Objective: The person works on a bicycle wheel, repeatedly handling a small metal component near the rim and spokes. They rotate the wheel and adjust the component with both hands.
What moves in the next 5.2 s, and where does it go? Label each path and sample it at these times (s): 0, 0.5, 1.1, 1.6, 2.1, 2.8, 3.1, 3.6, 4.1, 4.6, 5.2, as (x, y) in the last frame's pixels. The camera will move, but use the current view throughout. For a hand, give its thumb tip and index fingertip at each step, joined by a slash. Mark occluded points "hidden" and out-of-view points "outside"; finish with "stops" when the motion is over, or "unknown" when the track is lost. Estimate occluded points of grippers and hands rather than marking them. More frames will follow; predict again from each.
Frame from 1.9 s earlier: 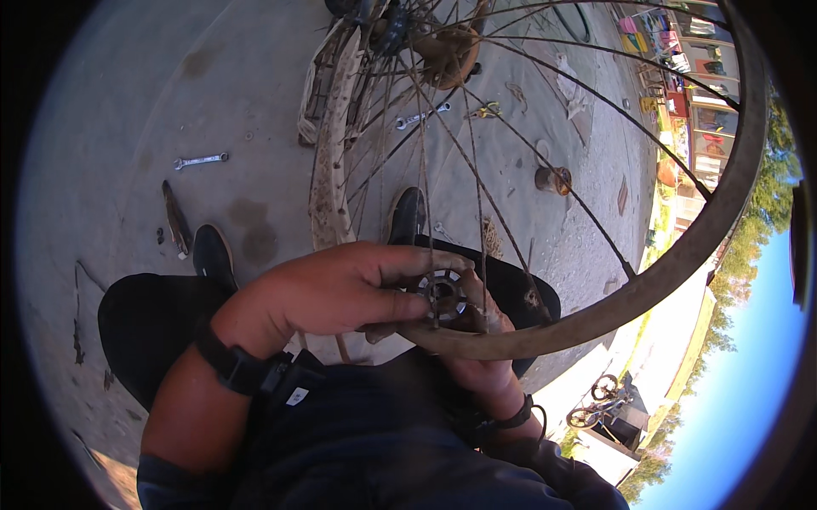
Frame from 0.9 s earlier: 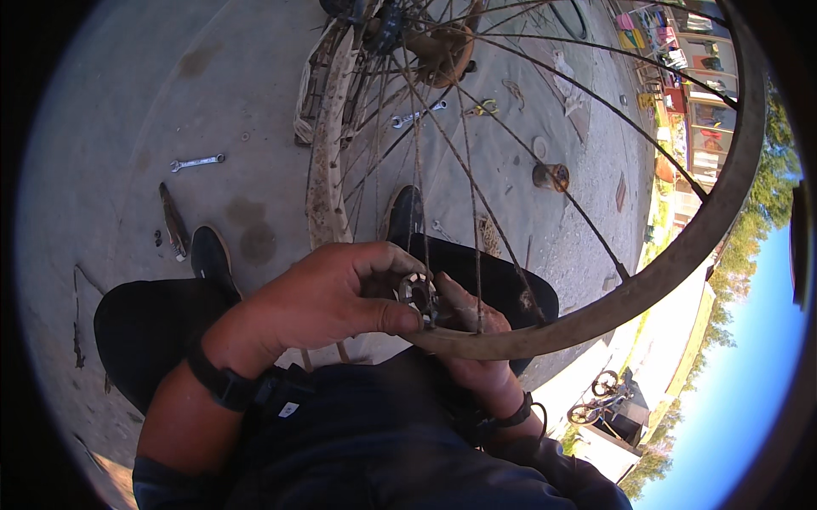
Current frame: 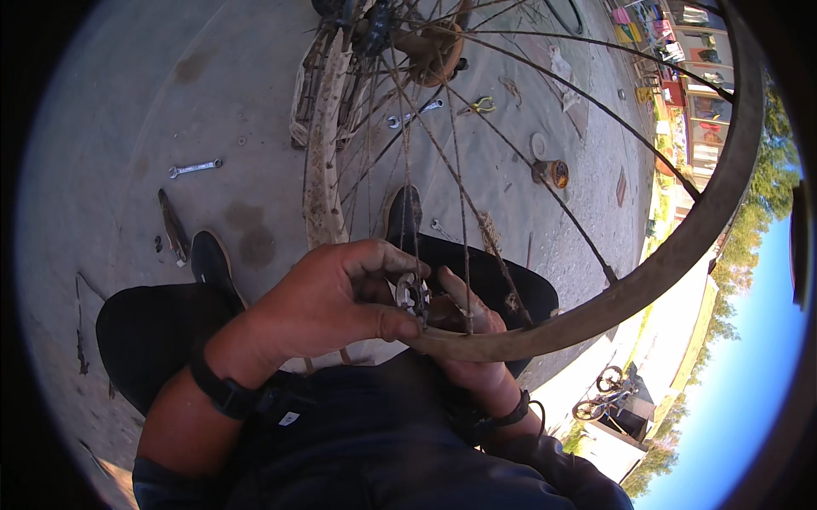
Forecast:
round metal spoke wrench: (412, 297) (414, 296) (428, 283) (418, 270) hidden hidden hidden (425, 264) (405, 255) (394, 260) (394, 263)
spoked bicycle wheel without tire: (489, 120) (490, 120) (513, 137) (496, 103) (503, 91) (511, 105) (511, 108) (498, 107) (472, 106) (483, 110) (493, 114)
left hand: (408, 332)/(418, 274) (406, 330)/(417, 277) (435, 313)/(438, 257) (435, 292)/(432, 248) (425, 290)/(437, 240) (414, 289)/(435, 244) (418, 287)/(442, 244) (426, 279)/(444, 245) (398, 262)/(412, 236) (387, 269)/(400, 238) (393, 272)/(403, 239)
right hand: (405, 342)/(433, 271) (406, 339)/(432, 273) (420, 337)/(460, 262) (423, 343)/(473, 271) (427, 340)/(473, 264) (439, 336)/(487, 254) (439, 335)/(482, 255) (431, 326)/(465, 252) (428, 328)/(432, 292) (450, 335)/(445, 297) (460, 342)/(444, 300)

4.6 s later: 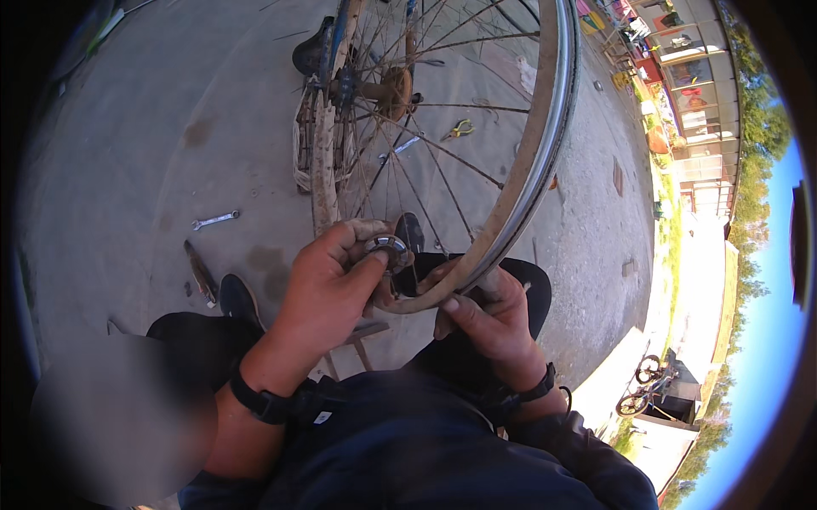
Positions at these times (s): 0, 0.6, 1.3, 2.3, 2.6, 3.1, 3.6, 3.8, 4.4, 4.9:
round metal spoke wrench: (387, 250) (387, 252) (371, 223) (385, 278) (385, 278) (391, 279) (391, 280) stops
spoked bicycle wheel without tire: (430, 127) (434, 128) (435, 129) (443, 132) stops
left hand: (382, 256)/(390, 234) (387, 258)/(392, 235) (364, 235)/(364, 201) (382, 292)/(389, 272) (378, 291)/(387, 270) (381, 293)/(387, 272) (379, 297)/(386, 270) (379, 300)/(388, 268) (382, 299)/(388, 270) (381, 308)/(380, 277)
right hand: (440, 304)/(433, 275) (445, 303)/(430, 275) (438, 306)/(438, 272) (417, 319)/(413, 305) (409, 320)/(411, 302) (407, 320)/(409, 302) (406, 317)/(407, 302) (408, 319)/(405, 303) (419, 298)/(412, 280) (400, 283)/(394, 281)

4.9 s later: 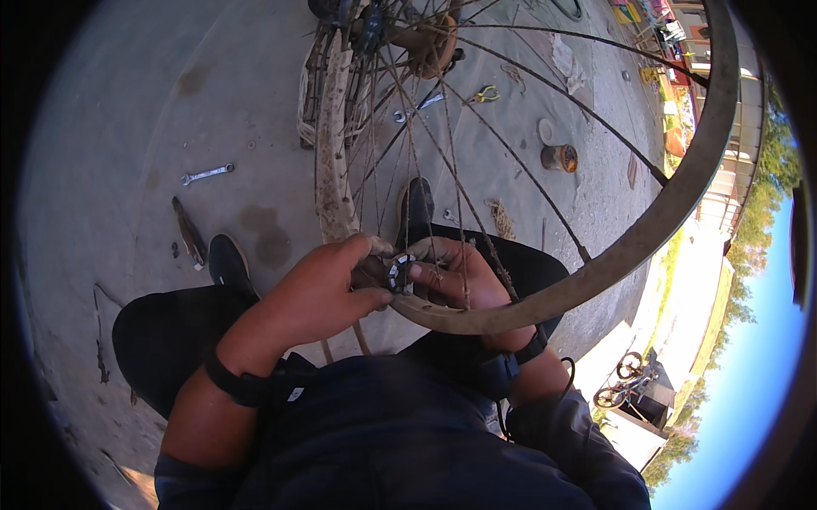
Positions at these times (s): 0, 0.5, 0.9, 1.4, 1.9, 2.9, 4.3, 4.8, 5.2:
left hand: (385, 299)/(387, 260) (377, 306)/(384, 278) (377, 297)/(375, 279) (373, 296)/(373, 275) (372, 295)/(374, 272) (370, 297)/(371, 274) (372, 298)/(375, 268) (373, 297)/(370, 268) (370, 292)/(371, 254)
right hand: (410, 272)/(402, 266) (410, 274)/(395, 259) (403, 278)/(393, 254) (401, 279)/(389, 244) (402, 278)/(392, 243) (399, 274)/(388, 249) (401, 270)/(385, 252) (395, 256)/(385, 250) (371, 264)/(388, 251)

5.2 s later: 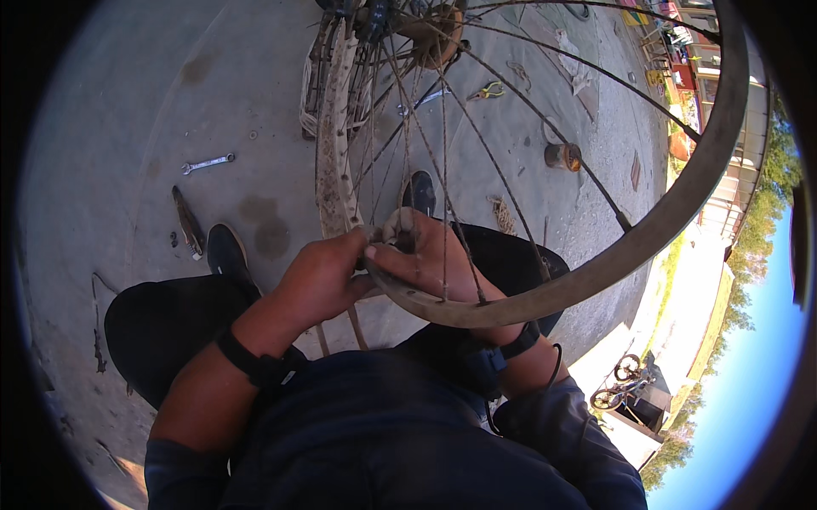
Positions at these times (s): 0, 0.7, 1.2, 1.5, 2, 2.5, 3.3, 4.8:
round metal spoke wrench: (388, 258) (387, 254) (388, 255) (402, 255) (408, 259) (408, 257) (410, 256) (401, 257)
right hand: (369, 255)/(387, 242) (405, 248)/(409, 248) (395, 254)/(396, 250) (406, 256)/(401, 245) (406, 263)/(395, 244) (407, 276)/(401, 240) (416, 270)/(407, 238) (399, 273)/(401, 246)

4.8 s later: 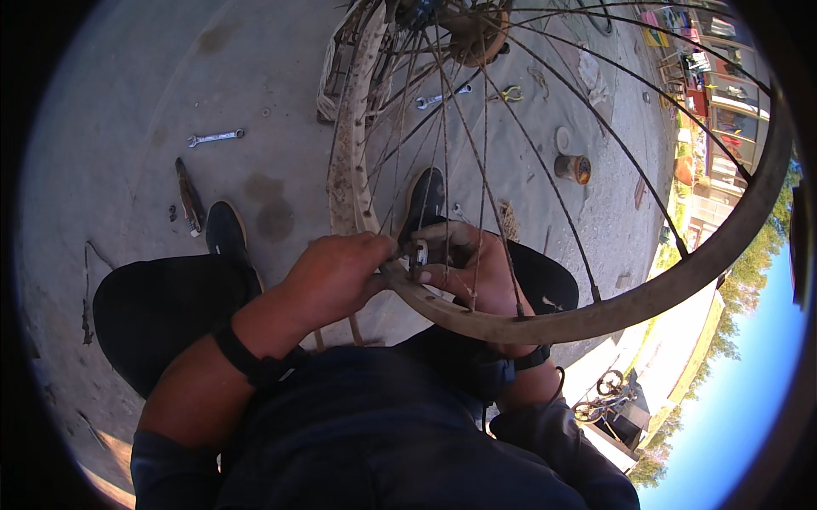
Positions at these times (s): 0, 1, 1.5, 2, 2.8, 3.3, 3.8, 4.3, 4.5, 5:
left hand: (384, 282)/(385, 254) (397, 318)/(396, 261) (397, 317)/(394, 264) (398, 318)/(396, 264) (409, 323)/(385, 273) (406, 322)/(391, 272) (409, 322)/(388, 273) (399, 320)/(396, 267) (405, 321)/(393, 270) (413, 321)/(392, 274)
right hand: (415, 274)/(418, 246) (421, 271)/(425, 245) (421, 275)/(424, 247) (426, 275)/(422, 243) (431, 275)/(421, 242) (429, 277)/(425, 244) (427, 279)/(426, 246) (420, 276)/(430, 247) (414, 275)/(433, 248) (412, 289)/(430, 260)

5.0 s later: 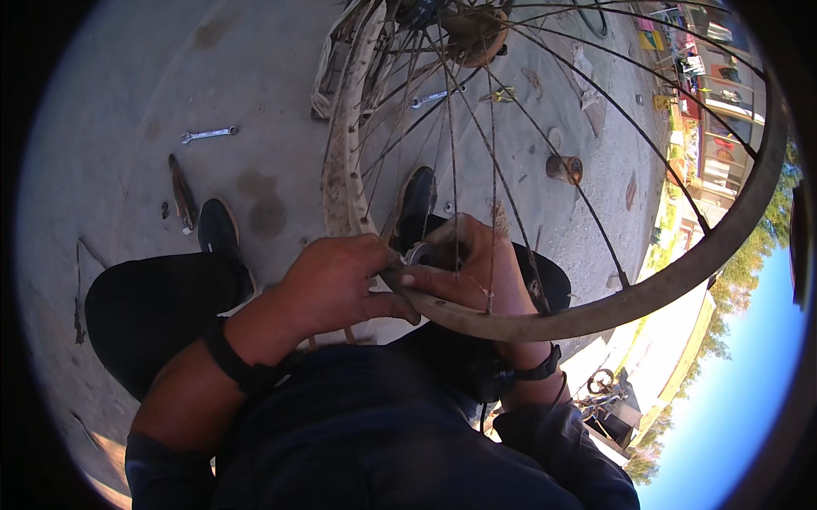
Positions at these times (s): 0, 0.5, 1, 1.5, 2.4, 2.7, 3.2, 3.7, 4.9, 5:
spoked bicycle wheel without tire: (527, 99) (527, 95) (526, 95) (527, 95) (526, 96) (528, 97) (529, 97) (529, 98) (490, 93) (492, 94)
left hand: (407, 319)/(387, 272) (399, 316)/(390, 271) (407, 318)/(386, 272) (404, 318)/(384, 273) (406, 317)/(372, 248) (407, 319)/(373, 248) (409, 320)/(374, 251) (411, 318)/(378, 251) (395, 292)/(388, 228) (405, 295)/(395, 232)
right hand: (407, 287)/(425, 258) (419, 301)/(405, 268) (420, 297)/(401, 266) (417, 290)/(403, 263) (429, 262)/(410, 250) (433, 261)/(408, 247) (435, 259)/(408, 247) (442, 263)/(403, 239) (475, 251)/(417, 223) (475, 244)/(419, 219)

